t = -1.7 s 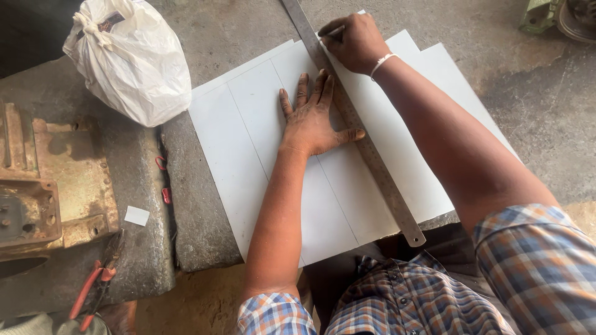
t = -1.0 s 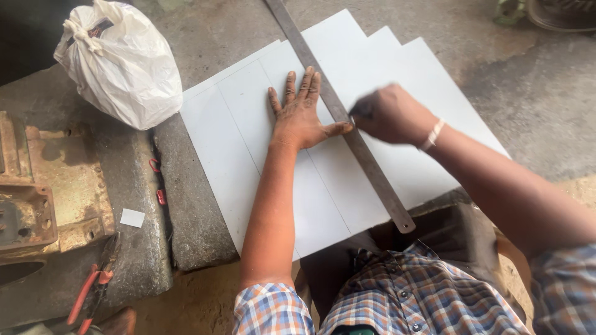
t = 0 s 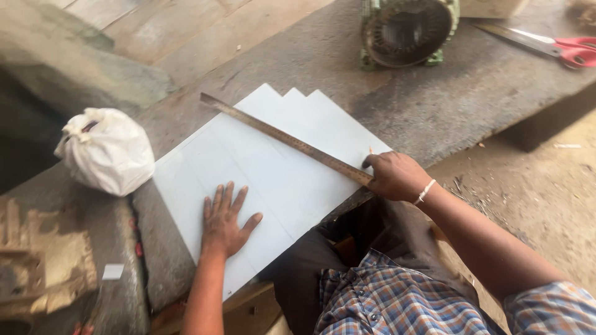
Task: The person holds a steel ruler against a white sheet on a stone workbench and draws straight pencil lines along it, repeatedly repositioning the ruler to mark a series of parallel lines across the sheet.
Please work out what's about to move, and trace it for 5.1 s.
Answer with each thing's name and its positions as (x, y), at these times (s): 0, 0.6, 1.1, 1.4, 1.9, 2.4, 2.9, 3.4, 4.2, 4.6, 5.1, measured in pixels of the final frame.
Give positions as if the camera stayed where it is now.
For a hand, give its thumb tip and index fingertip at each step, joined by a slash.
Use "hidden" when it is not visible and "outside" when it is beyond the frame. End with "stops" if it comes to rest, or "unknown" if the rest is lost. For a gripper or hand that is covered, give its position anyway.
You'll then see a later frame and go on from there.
long steel ruler: (300, 145) (366, 123) (343, 111) (341, 108) (346, 106) (369, 142) (348, 162) (333, 157) (331, 164) (314, 159) (318, 160)
white sheet with stepped edge: (265, 177) (322, 167) (313, 173) (319, 169) (297, 178) (338, 150) (333, 151) stops
pencil: (372, 158) (461, 120) hidden hidden hidden hidden (364, 133) (349, 145) (371, 157) (347, 155) (355, 157)
left hand: (262, 215)/(243, 186) (301, 202)/(295, 172) (222, 211)/(189, 205) (204, 223)/(202, 213) (244, 221)/(228, 200) (288, 198)/(279, 192) (271, 226)/(254, 208) (275, 231)/(260, 216) (273, 235)/(258, 217) (271, 233)/(253, 216) (271, 234)/(253, 217)
right hand: (369, 181)/(368, 169) (433, 136)/(439, 137) (395, 160)/(398, 156) (368, 176)/(372, 169) (344, 200)/(348, 189) (353, 178)/(356, 163) (349, 159)/(350, 141) (342, 168)/(346, 153) (353, 172)/(360, 158) (332, 166)/(336, 146) (341, 165)/(342, 146)

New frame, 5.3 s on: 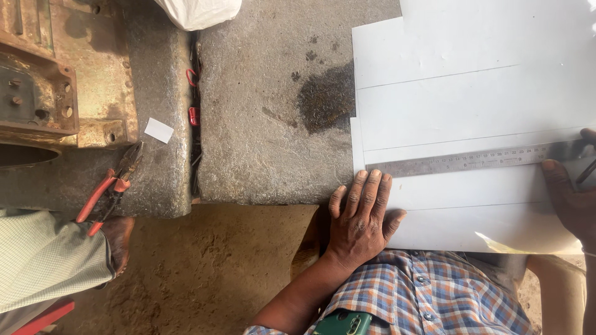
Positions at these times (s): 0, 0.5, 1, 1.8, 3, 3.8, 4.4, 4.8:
long steel ruler: (545, 153) (545, 152) (559, 155) (585, 153) (586, 154) (594, 157) (595, 159) (592, 166)
white sheet with stepped edge: (500, 114) (500, 114) (500, 114) (500, 114) (500, 114) (500, 114) (504, 120) (485, 126)
pencil: (588, 171) (586, 169) (532, 164) (433, 155) (432, 156) (434, 159) (492, 166) (470, 179)
right hand: (546, 165)/(574, 143) (546, 165)/(573, 142) (564, 164)/(574, 152) (408, 168)/(409, 159) (404, 170)/(407, 160) (407, 172)/(409, 163) (459, 185)/(466, 160) (440, 192)/(444, 174)

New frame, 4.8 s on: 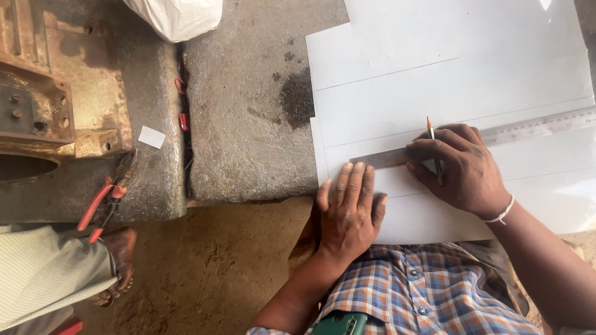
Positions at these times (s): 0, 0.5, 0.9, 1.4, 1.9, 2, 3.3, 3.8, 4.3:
long steel ruler: (538, 127) (526, 127) (525, 126) (529, 127) (541, 124) (540, 123) (541, 123) (518, 126) (529, 130)
white sheet with stepped edge: (452, 105) (451, 104) (451, 104) (451, 104) (451, 104) (451, 104) (451, 104) (429, 106) (417, 104)
pencil: (435, 151) (436, 145) (435, 145) (446, 142) (399, 138) (399, 137) (439, 121) (433, 145) (440, 142)
left hand: (383, 200)/(366, 168) (383, 199)/(364, 166) (383, 198)/(362, 165) (384, 199)/(364, 165) (386, 197)/(366, 164) (385, 196)/(366, 163) (385, 197)/(365, 164) (362, 191)/(342, 165) (376, 191)/(360, 163)
right hand: (411, 166)/(412, 149) (406, 162)/(415, 140) (406, 163)/(414, 139) (428, 140)/(422, 124) (376, 152)/(380, 144) (377, 152)/(380, 144) (417, 122)/(407, 119) (408, 167)/(414, 150) (412, 158)/(419, 144)

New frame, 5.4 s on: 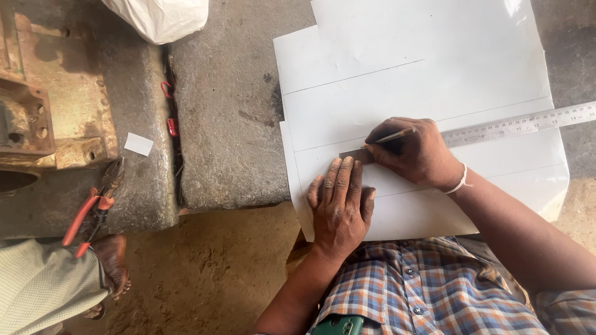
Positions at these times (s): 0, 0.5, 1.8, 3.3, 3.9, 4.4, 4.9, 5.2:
long steel ruler: (533, 122) (531, 120) (545, 121) stops
white sheet with stepped edge: (421, 105) (421, 105) (421, 105) (421, 105) (421, 105) (421, 105) (390, 113) (386, 112)
pencil: (390, 138) (390, 136) (452, 144) (400, 136) (400, 138) (436, 121) (436, 147) (437, 145)
left hand: (374, 193)/(357, 164) (373, 192)/(357, 163) (383, 194)/(365, 167) (384, 192)/(364, 162) (383, 191)/(365, 162) (382, 194)/(363, 164) (384, 194)/(369, 166) (384, 193)/(369, 164)
right hand: (367, 151)/(372, 143) (366, 152)/(372, 143) (424, 162)/(427, 142) (377, 151)/(380, 144) (377, 151)/(380, 144) (411, 127)/(403, 124) (411, 165)/(412, 146) (411, 159)/(414, 141)

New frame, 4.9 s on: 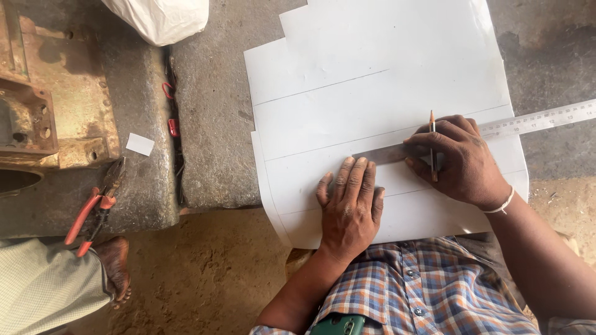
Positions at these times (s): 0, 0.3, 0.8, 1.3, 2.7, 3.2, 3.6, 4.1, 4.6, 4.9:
long steel ruler: (544, 119) (540, 119) (541, 120) (544, 116) (535, 118) (546, 115) (542, 115) (546, 114) (554, 109) (554, 110)
white sheet with stepped edge: (386, 111) (383, 110) (383, 110) (383, 110) (369, 114) stops
pencil: (433, 145) (434, 143) (449, 131) (404, 134) (435, 139) (436, 145) (438, 143) (428, 129) (410, 133) (410, 133)
left hand: (382, 192)/(367, 165) (382, 192)/(367, 163) (383, 192)/(367, 162) (382, 190)/(367, 161) (367, 193)/(353, 163) (381, 189)/(372, 163) (381, 190)/(372, 161) stops
right hand: (409, 164)/(409, 145) (408, 158)/(411, 140) (429, 133)/(419, 117) (380, 147)/(381, 138) (410, 148)/(409, 132) (417, 158)/(413, 140) (417, 154)/(415, 138) (402, 142)/(398, 133) (387, 146)/(391, 138) (386, 145)/(390, 138)

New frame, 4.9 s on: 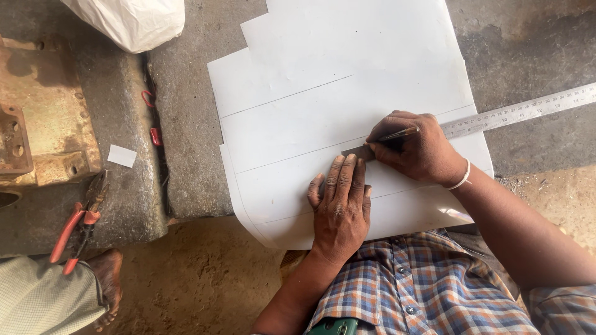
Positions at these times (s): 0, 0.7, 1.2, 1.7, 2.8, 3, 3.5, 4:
long steel ruler: (535, 107) (532, 109) (552, 107) (546, 106) (550, 104) (550, 104) (561, 104) (572, 118)
white sheet with stepped edge: (351, 115) (340, 118) stops
pencil: (393, 136) (426, 137) (428, 146) (445, 130) (401, 133) (402, 133) (458, 130) (457, 138)
left hand: (368, 190)/(359, 162) (358, 191)/(348, 163) (378, 191)/(366, 163) (377, 190)/(367, 161) (377, 190)/(366, 160) (378, 190)/(367, 159) outside/(356, 323) outside
right hand: (370, 149)/(373, 141) (400, 142)/(395, 129) (404, 159)/(402, 139) (419, 135)/(409, 118) (378, 146)/(382, 139) (380, 146)/(382, 138) (429, 133)/(427, 121) (427, 145)/(429, 130)

